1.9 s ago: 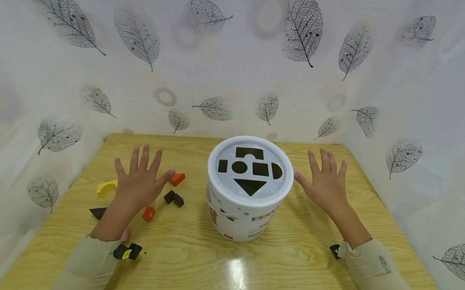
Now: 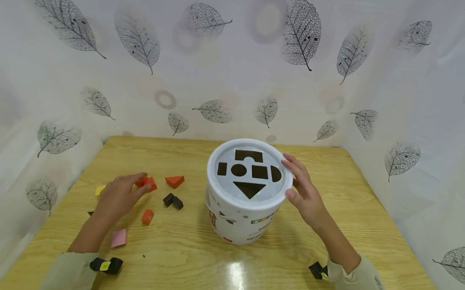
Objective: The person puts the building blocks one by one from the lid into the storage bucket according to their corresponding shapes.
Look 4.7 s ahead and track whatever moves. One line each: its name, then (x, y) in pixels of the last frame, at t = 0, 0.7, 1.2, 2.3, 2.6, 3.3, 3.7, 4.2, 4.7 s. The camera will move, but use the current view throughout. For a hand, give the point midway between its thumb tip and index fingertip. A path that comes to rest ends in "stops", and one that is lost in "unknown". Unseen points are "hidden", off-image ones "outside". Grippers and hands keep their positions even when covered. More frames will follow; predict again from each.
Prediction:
orange cube block: (150, 184) (149, 185) (150, 185) (170, 169) (177, 162) (216, 153) (239, 155) (256, 160) (261, 163)
left hand: (148, 181) (148, 185) (148, 187) (168, 171) (175, 163) (214, 153) (237, 154) (254, 158) (258, 160)

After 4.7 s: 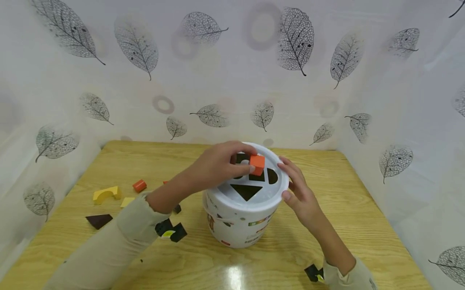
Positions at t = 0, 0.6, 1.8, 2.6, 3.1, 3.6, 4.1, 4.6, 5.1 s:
orange triangular block: (173, 186) (173, 186) (173, 186) (173, 186) (173, 186) (173, 186) (173, 185) (168, 178) (177, 162)
left hand: (255, 162) (259, 166) (228, 153) (181, 162) (171, 173) (171, 181) (173, 185) (170, 176) (178, 161)

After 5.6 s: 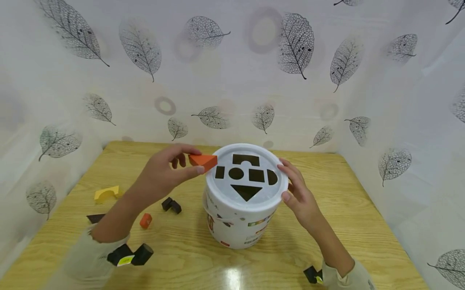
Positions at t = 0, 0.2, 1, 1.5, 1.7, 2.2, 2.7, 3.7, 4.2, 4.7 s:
orange triangular block: (203, 162) (222, 169) (251, 185) (249, 189) hidden hidden hidden hidden hidden hidden
left hand: (202, 163) (220, 171) (249, 188) (250, 190) (247, 188) (216, 172) (177, 166) (149, 176) (144, 181) (145, 183)

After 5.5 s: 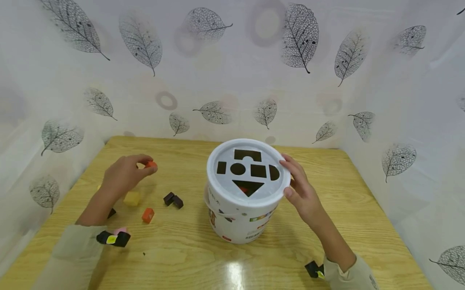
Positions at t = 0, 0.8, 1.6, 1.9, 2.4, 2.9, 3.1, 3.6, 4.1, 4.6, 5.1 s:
orange cylinder block: (151, 166) (183, 148) (234, 158) (241, 163) (239, 166) hidden hidden hidden hidden hidden hidden
left hand: (156, 165) (186, 146) (236, 159) (243, 163) (243, 165) (221, 157) (205, 157) (180, 174) (169, 188) (170, 195) (170, 198)

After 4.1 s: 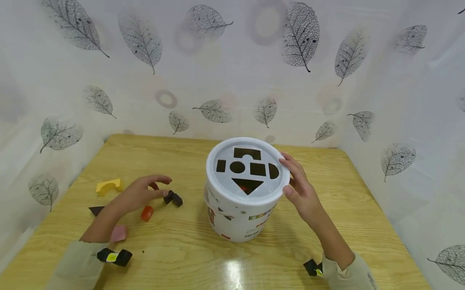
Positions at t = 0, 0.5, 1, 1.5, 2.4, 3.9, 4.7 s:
dark brown rectangular block: (169, 197) (169, 197) (168, 196) (168, 186) (185, 161) hidden hidden
left hand: (169, 186) (169, 193) (169, 196) (168, 186) (184, 161) (214, 160) (184, 175)

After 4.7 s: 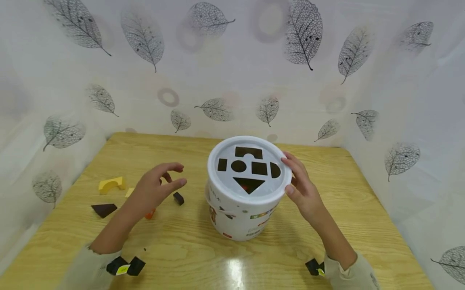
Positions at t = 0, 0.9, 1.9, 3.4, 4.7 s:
dark brown rectangular block: (179, 198) (179, 198) (179, 197) (202, 164) hidden
left hand: (185, 174) (179, 193) (180, 197) (202, 162) (214, 160)

